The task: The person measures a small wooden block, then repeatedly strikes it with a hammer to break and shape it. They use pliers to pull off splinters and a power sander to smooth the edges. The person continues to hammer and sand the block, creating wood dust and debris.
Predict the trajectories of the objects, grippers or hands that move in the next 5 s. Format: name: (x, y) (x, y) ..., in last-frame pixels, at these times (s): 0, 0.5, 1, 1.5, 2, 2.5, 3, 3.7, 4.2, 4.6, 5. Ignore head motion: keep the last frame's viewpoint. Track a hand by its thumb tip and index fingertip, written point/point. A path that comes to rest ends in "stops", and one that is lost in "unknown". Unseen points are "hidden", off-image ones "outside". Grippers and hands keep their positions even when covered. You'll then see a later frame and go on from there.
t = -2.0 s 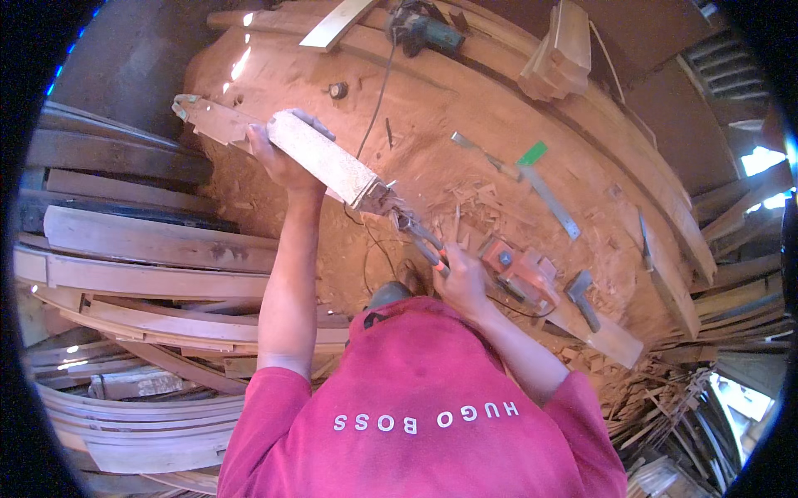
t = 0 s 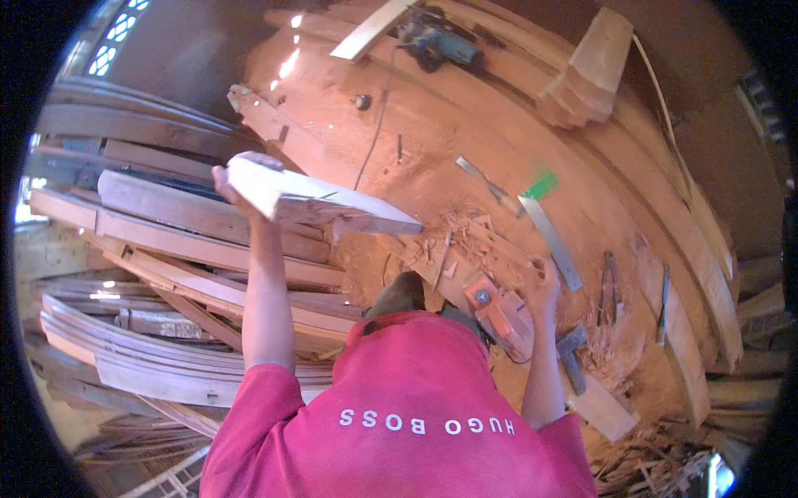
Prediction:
pale wooden block: (318, 202) (304, 147) (346, 172) (327, 157) (304, 148) (307, 145) (299, 141) (287, 151) (299, 153) stops
black tape measure with yellow tape: (363, 102) (363, 102) (373, 105) (334, 112) (269, 123) (275, 171) (236, 181) (224, 155) (214, 140) (224, 137) (225, 133)
left hand: (215, 167)/(258, 153) (263, 119)/(289, 111) (369, 118)/(373, 97) (331, 102)/(337, 107) (258, 124)/(272, 118) (268, 159)/(293, 152) (255, 203)/(247, 157) (237, 167)/(244, 137) (230, 140)/(230, 135) stops
right hand: (527, 263)/(533, 256) (327, 187)/(346, 140) (352, 195)/(376, 167) (337, 181)/(363, 147) (325, 180)/(347, 133) (326, 170)/(348, 124) (307, 184)/(308, 159) (298, 188)/(315, 184) (325, 185)/(333, 172) (324, 183)/(328, 169) (318, 179)/(328, 174)

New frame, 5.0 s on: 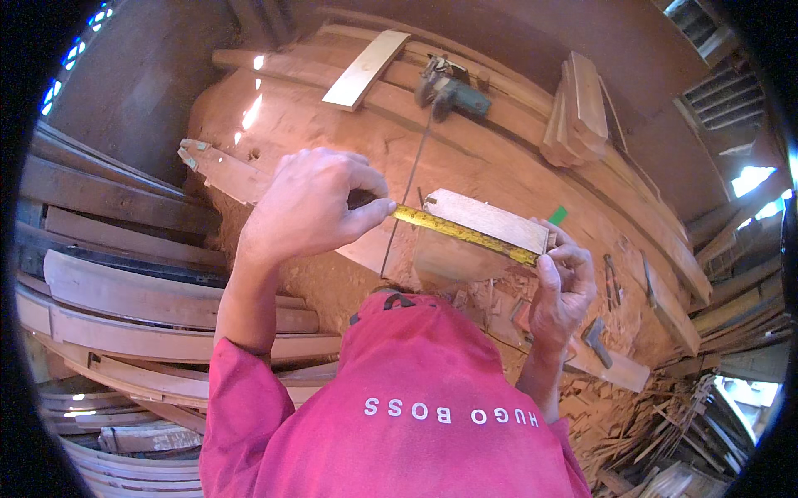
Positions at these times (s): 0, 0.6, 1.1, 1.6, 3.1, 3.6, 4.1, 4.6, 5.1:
pale wooden block: (484, 229) (483, 236) (483, 234) (482, 234) (475, 244) (469, 273) (470, 254) (511, 250) (474, 257)
black tape measure with yellow tape: (362, 200) (354, 204) (351, 203) (353, 205) (352, 173) (349, 173) (345, 174) hidden hidden
left hand: (384, 207)/(371, 199) (380, 209)/(369, 201) (377, 207)/(365, 201) (378, 209)/(367, 202) (365, 173)/(358, 176) (363, 221)/(356, 208) (408, 232)/(392, 192) (481, 253)/(502, 199) (454, 254)/(432, 209)
right hand: (543, 259)/(550, 253) (535, 276)/(547, 265) (533, 272)/(542, 260) (535, 272)/(545, 264) (551, 262)/(581, 234) (543, 314)/(574, 287) (523, 280)/(546, 251) (567, 272)/(578, 254) (589, 352)/(596, 341)

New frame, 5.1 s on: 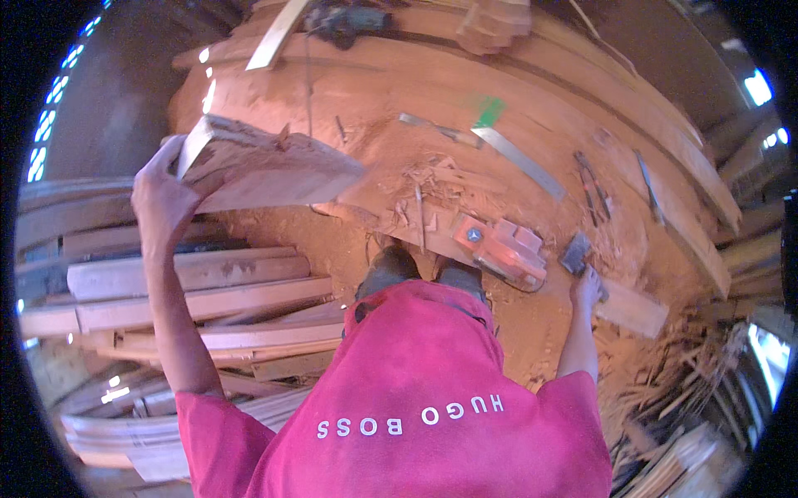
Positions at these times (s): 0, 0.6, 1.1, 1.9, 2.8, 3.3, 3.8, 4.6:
pale wooden block: (264, 168) (269, 162) (264, 168) (259, 169) (253, 172) (259, 168) (249, 156) (268, 147)
hatchet-style hammer with wooden handle: (580, 261) (557, 210) outside (335, 143) (369, 162) (396, 150) (335, 162) (330, 169)
left hand: (222, 172)/(195, 145) (241, 160)/(213, 134) (243, 172)/(221, 127) (235, 160)/(218, 136) (242, 174)/(217, 142) (229, 183)/(209, 153) (230, 160)/(204, 135) (239, 152)/(205, 129)
right hand: (580, 281)/(589, 267) (538, 243)/(550, 231) outside/(324, 9) (331, 182)/(339, 169) (367, 194)/(378, 181) (426, 167)/(419, 154) (332, 207)/(340, 176) (317, 221)/(326, 217)

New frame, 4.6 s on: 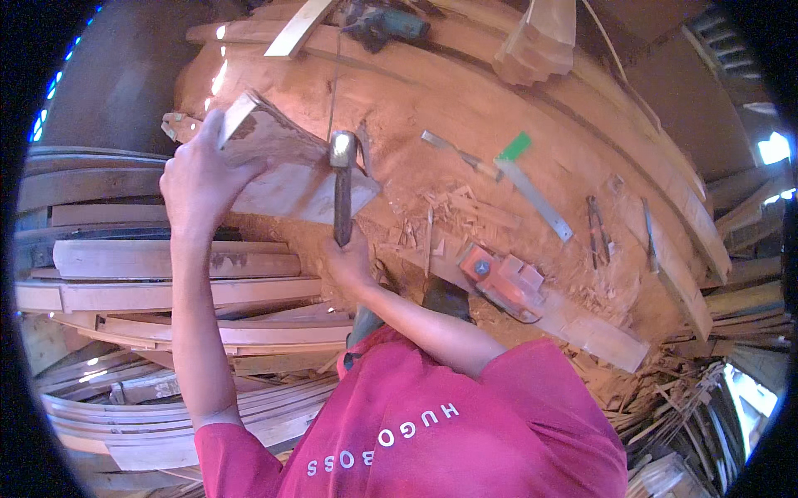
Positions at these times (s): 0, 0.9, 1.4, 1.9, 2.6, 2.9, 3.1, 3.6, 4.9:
pale wooden block: (293, 162) (278, 176) (284, 181) (280, 196) (293, 183) (289, 175) (299, 181) (295, 190) (342, 205)
hatchet-style hammer with wooden handle: (343, 181) (459, 196) (474, 182) stops
long thin wood splinter: hidden hidden hidden (469, 182) (550, 278) (574, 284) (568, 341) hidden hidden
left hand: (259, 163)/(222, 129) (226, 175)/(194, 145) (235, 189)/(202, 157) (223, 198)/(187, 168) (227, 174)/(197, 124) (227, 156)/(203, 107) (238, 155)/(211, 108) (207, 144)/(185, 111) (216, 225)/(234, 187)
right hand: (328, 238)/(337, 235) (454, 240)/(459, 239) (456, 196)/(471, 174) (492, 178)/(488, 179) (579, 264)/(573, 264) (606, 273)/(600, 277) (601, 323)/(594, 327) (710, 338)/(709, 331) (529, 282)/(520, 258)

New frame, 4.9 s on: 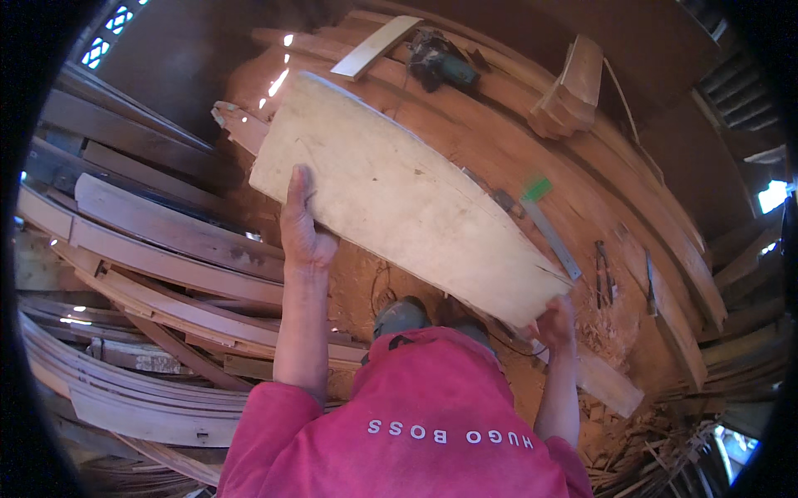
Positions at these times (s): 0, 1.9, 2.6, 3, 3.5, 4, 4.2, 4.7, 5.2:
pale wooden block: (405, 199) (390, 211) (379, 214) (376, 208) (379, 206) (388, 207) (384, 200) (392, 189) (376, 193)
hatchet-style hammer with wooden handle: (509, 203) (518, 184) (487, 175) (730, 293) (470, 190) (457, 196) (465, 187) (508, 223) (689, 260)
left hand: (304, 176)/(319, 157) (377, 223)/(364, 192) (366, 227)/(352, 196) (366, 220)/(356, 191) (365, 219)/(350, 182) (379, 209)/(351, 170) (359, 208)/(335, 173) (362, 199)/(353, 161) (355, 191)/(350, 157)
right hand: (544, 302)/(537, 283) (496, 284)/(520, 265) (477, 263)/(486, 242) (714, 366)/(751, 323) (457, 267)/(472, 249) (448, 266)/(463, 241) (475, 274)/(475, 238) (475, 287)/(487, 265) (661, 306)/(655, 270)

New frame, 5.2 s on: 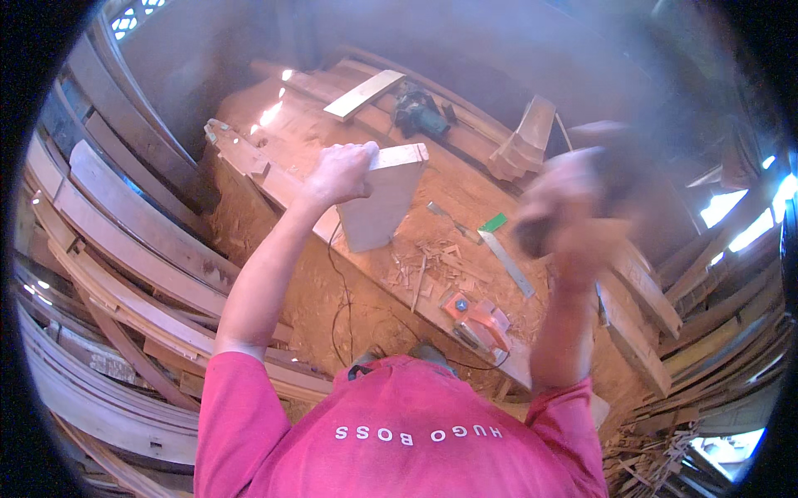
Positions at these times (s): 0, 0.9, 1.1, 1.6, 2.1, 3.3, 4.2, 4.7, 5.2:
pale wooden block: (379, 190) (387, 181) (387, 174) (359, 164) (396, 177) (389, 160) (412, 170) (450, 181) (420, 179)
hatchet-style hammer with wooden handle: (598, 187) (434, 180) (441, 179) (471, 229) (466, 177) (414, 184) (468, 202) (483, 187) (449, 191)
left hand: (362, 187)/(364, 160) (384, 183)/(369, 148) (377, 181)/(370, 146) (334, 160)/(323, 129) (378, 177)/(382, 149) (381, 172)/(371, 145) (388, 159)/(383, 167) (430, 190)/(421, 177) (404, 141)/(390, 147)
right hand: (569, 170)/(564, 165) (423, 224)/(437, 202) (429, 226)/(440, 202) (473, 265)/(475, 251) (460, 221)/(470, 202) (410, 243)/(409, 231) (425, 249)/(423, 251) (440, 230)/(444, 215) (446, 241)/(454, 224)

